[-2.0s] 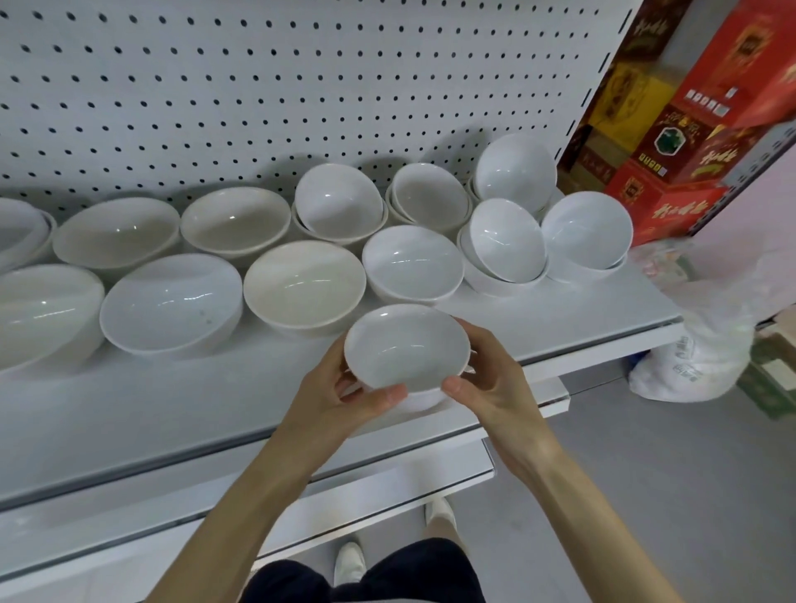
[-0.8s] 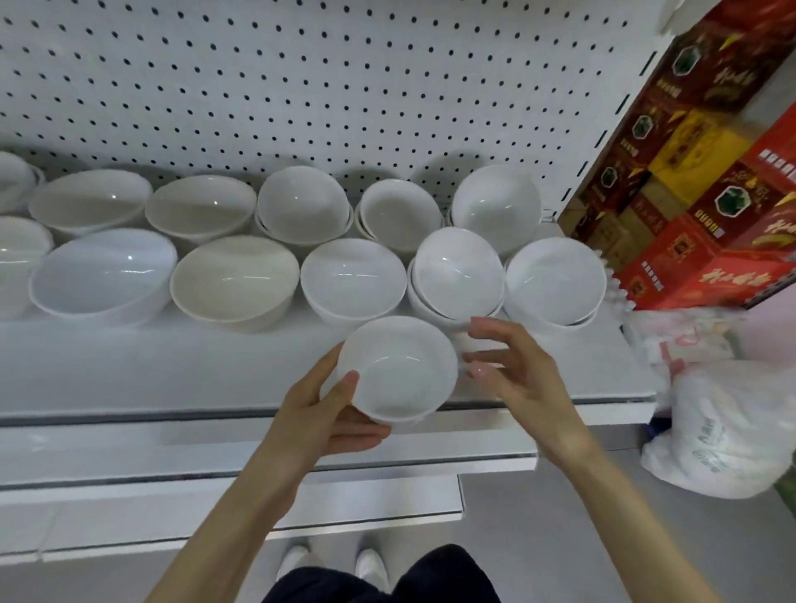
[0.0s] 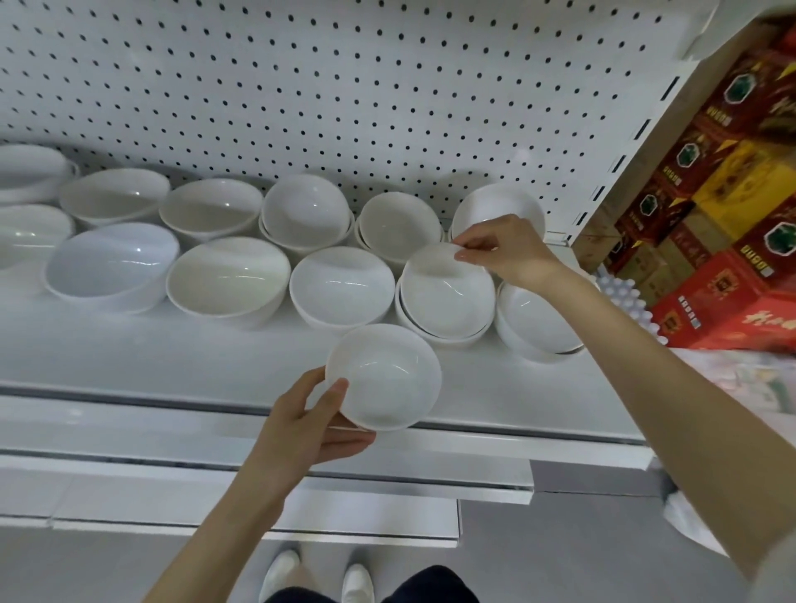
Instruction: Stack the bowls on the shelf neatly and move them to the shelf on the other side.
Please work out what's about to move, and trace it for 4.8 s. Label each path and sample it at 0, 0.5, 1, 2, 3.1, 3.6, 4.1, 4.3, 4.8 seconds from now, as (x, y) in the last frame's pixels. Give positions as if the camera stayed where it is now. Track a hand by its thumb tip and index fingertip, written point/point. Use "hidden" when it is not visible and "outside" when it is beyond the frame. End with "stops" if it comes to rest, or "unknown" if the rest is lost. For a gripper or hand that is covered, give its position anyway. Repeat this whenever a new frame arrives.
small white bowl: (383, 378) (384, 379) (376, 398) (382, 429) (386, 427) stops
small white bowl: (448, 291) (450, 283) (424, 332) (383, 375) (387, 373) (390, 378) (392, 375) (390, 375) (390, 384)
small white bowl: (542, 313) (542, 313) (542, 313) (542, 313) (542, 313) (542, 313) (547, 308) (549, 306) (552, 290)
left hand: (343, 381)/(354, 372) (341, 376)/(356, 374) (326, 367)/(350, 369) (342, 388)/(333, 334) (336, 360)/(349, 337) (340, 355)/(348, 339) (333, 359)/(346, 335) (328, 359)/(342, 337) (331, 355)/(338, 330)
right hand: (457, 257)/(450, 248) (469, 245)/(462, 237) (454, 298)/(453, 290) (416, 326)/(414, 323) (418, 329)/(427, 337) (522, 274)/(540, 252) (567, 295)/(590, 267) (575, 300)/(578, 284) (596, 289)/(588, 264)

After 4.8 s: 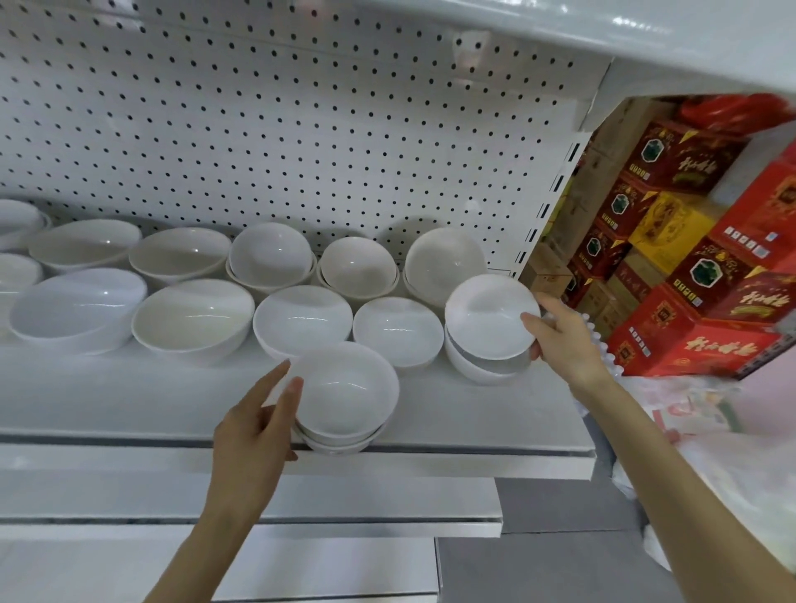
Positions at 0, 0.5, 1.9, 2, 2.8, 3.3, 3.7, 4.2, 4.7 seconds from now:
small white bowl: (341, 443) (341, 443) (348, 440) (348, 441) (349, 442) (350, 443) (341, 447) (260, 479) (202, 444)
small white bowl: (342, 393) (342, 393) (348, 431) (347, 431) (347, 434) (346, 434) (340, 438) (256, 472) (197, 433)
small white bowl: (493, 317) (382, 341) (339, 362) (337, 362) (331, 368) (326, 375) (318, 384) (190, 428) (89, 371)
left hand: (289, 379)/(297, 357) (285, 345)/(296, 316) (286, 366)/(299, 343) (285, 366)/(297, 344) (287, 373)/(296, 352) (282, 377)/(282, 350) (286, 380)/(292, 355) (195, 410)/(204, 379) (151, 365)/(167, 346)
right hand: (528, 314)/(521, 293) (430, 333)/(413, 311) (355, 425)/(364, 337) (355, 426)/(370, 335) (355, 428)/(368, 348) (353, 431)/(385, 342) (354, 436)/(386, 356) (272, 472)/(315, 375) (199, 427)/(265, 348)

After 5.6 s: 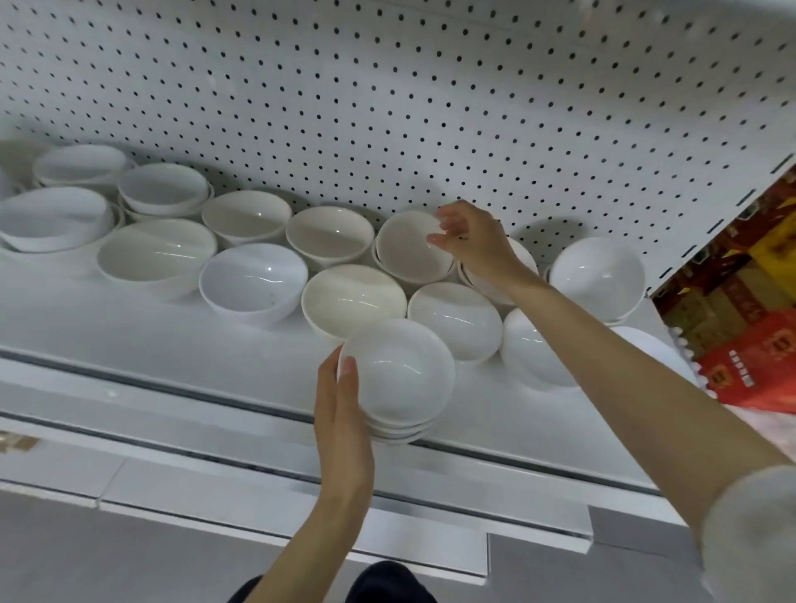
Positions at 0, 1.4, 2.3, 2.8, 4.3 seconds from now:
small white bowl: (398, 372) (396, 372) (388, 410) (392, 426) (401, 417)
small white bowl: (414, 246) (428, 213) (414, 338) (404, 356) (398, 354)
left hand: (342, 358)/(351, 335) (340, 361)/(350, 335) (328, 346)/(335, 325) (338, 364)/(339, 327) (339, 346)/(344, 332)
right hand: (428, 240)/(434, 221) (459, 197)/(457, 185) (442, 300)/(435, 287) (429, 318)/(424, 303) (494, 259)/(497, 247)

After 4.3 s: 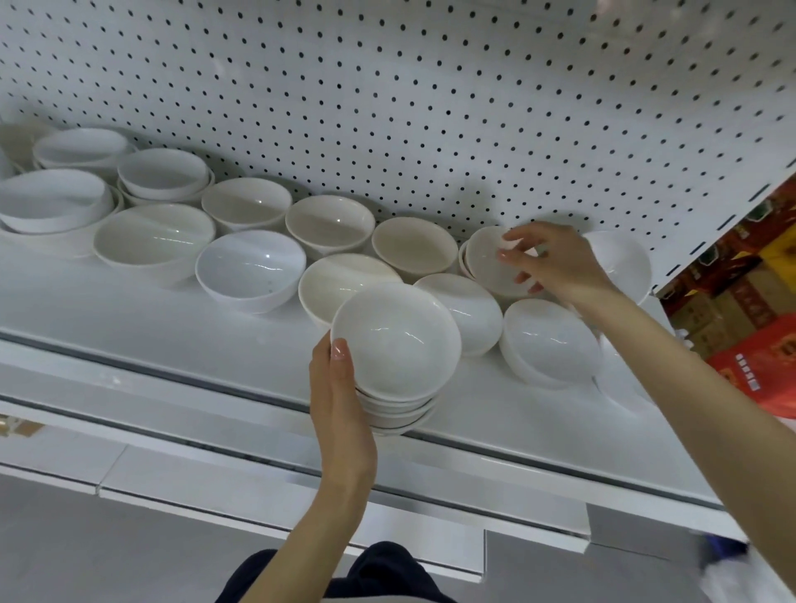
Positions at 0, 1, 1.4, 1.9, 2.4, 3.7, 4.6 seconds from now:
small white bowl: (396, 343) (396, 343) (397, 343) (397, 344) (395, 345) (398, 398) (391, 394)
small white bowl: (500, 259) (507, 260) (507, 260) (512, 248) (481, 200) (399, 325) (391, 322)
left hand: (333, 332)/(340, 319) (330, 347)/(350, 323) (332, 332)/(347, 320) (334, 331)/(347, 321) (328, 342)/(346, 322) (349, 339)/(335, 295) (338, 334)/(337, 290)
right hand: (497, 250)/(501, 238) (496, 247)/(495, 229) (507, 241)/(509, 231) (518, 219)/(518, 213) (491, 179)/(494, 169) (413, 278)/(414, 275) (477, 315)/(462, 290)

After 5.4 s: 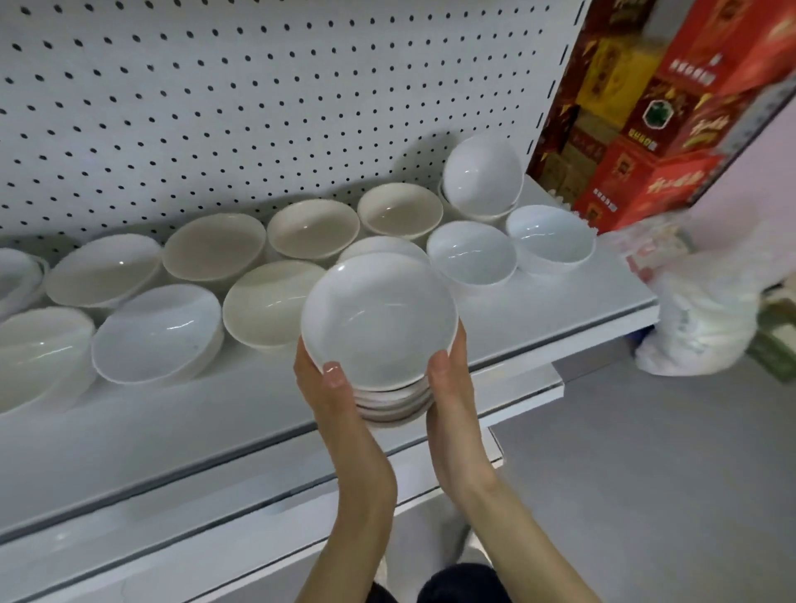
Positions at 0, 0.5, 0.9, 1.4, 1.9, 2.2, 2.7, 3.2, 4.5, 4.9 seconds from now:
small white bowl: (630, 441) outside outside outside outside outside outside outside outside outside
small white bowl: (628, 432) outside outside outside outside outside outside outside outside outside
small white bowl: (626, 423) outside outside outside outside outside outside outside outside outside
small white bowl: (623, 413) outside outside outside outside outside outside outside outside outside
small white bowl: (619, 342) outside outside outside outside outside outside outside outside outside

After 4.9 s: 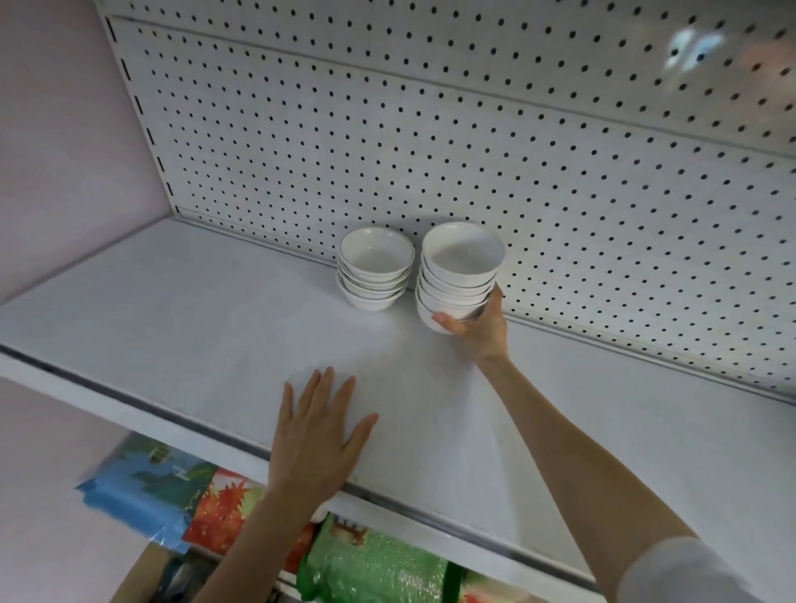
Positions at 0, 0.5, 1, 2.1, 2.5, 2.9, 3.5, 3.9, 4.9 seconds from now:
left hand: (369, 408)/(347, 381) (312, 419)/(289, 398) unknown

